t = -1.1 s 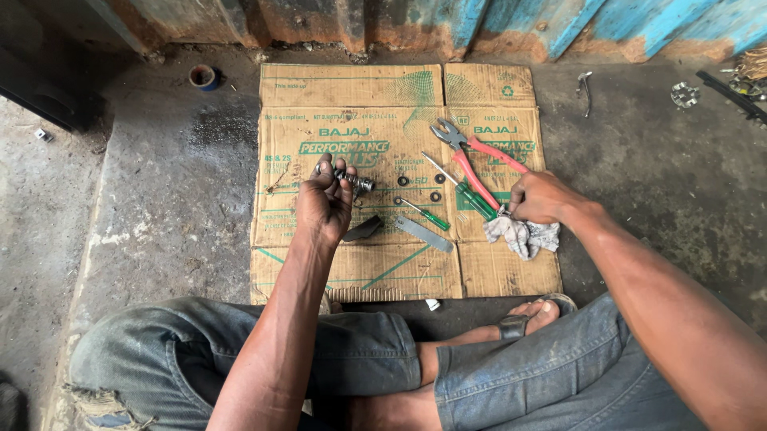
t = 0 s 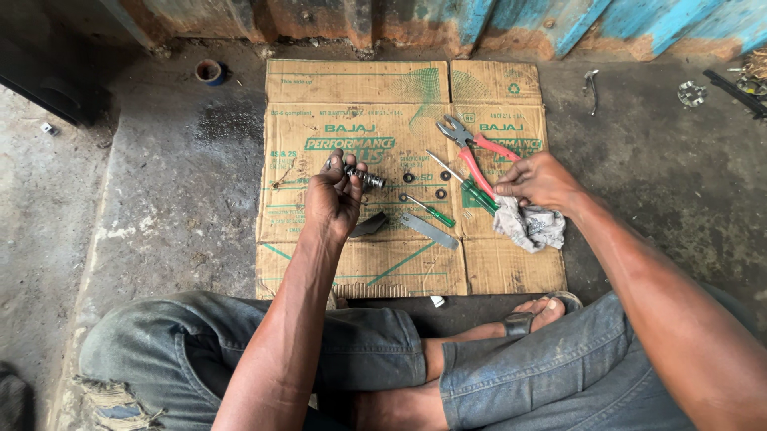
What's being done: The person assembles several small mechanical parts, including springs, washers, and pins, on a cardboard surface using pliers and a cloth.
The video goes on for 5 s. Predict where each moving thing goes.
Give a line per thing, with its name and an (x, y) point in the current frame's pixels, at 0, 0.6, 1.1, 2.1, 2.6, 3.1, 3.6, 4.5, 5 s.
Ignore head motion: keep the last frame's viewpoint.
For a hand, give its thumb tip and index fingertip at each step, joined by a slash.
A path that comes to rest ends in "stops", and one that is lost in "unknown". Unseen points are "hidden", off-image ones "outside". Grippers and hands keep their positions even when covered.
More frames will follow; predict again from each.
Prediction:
metal pin and coil spring assembly: (362, 176) (365, 177) (365, 178) (368, 177) (373, 183) (381, 184) (386, 189) (396, 191) (393, 201)
stained white cloth: (527, 225) (525, 218) (522, 217) (522, 216) (487, 219) (493, 208) stops
left hand: (336, 159)/(340, 148) (339, 161)/(343, 149) (339, 159)/(344, 151) (345, 160)/(355, 157) (353, 163)/(362, 161) (360, 166)/(368, 163) (369, 172)/(379, 169) (377, 183)/(384, 178) (381, 180)/(386, 173)
right hand: (498, 190)/(500, 187) (504, 168)/(510, 174) (497, 178)/(498, 176) (511, 173)/(505, 163) (467, 194)/(464, 182) (406, 212)/(404, 201) (400, 212)/(406, 184) (417, 195)/(413, 187) (399, 223)/(404, 215)

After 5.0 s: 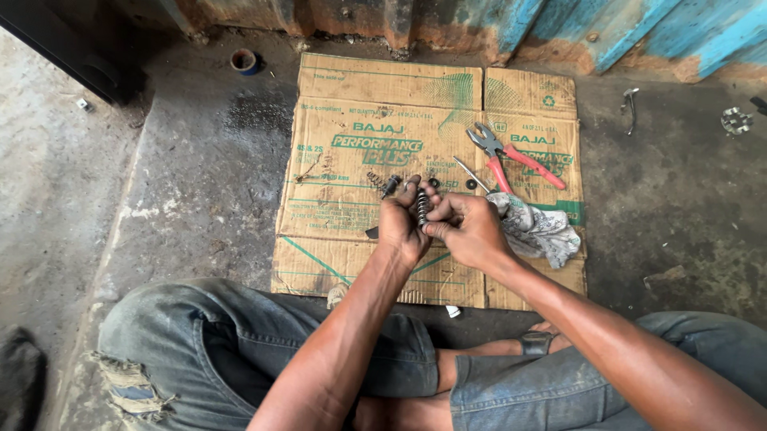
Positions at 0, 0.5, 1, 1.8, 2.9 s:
metal pin and coil spring assembly: (422, 207) (415, 209) (389, 197) stops
stained white cloth: (536, 230) (536, 230) (509, 236) (581, 246) (581, 246)
long green-handled screwdriver: (475, 177) (475, 177) (475, 177) (496, 195) (513, 235)
left hand: (411, 184)/(417, 178) (409, 184)/(411, 182) (384, 174)/(385, 169) (382, 173)/(384, 165) (378, 176)/(377, 163)
right hand: (427, 229)/(433, 222) (425, 229)/(433, 221) (510, 233)/(529, 191) (500, 216)/(506, 203) (510, 234)/(526, 235)

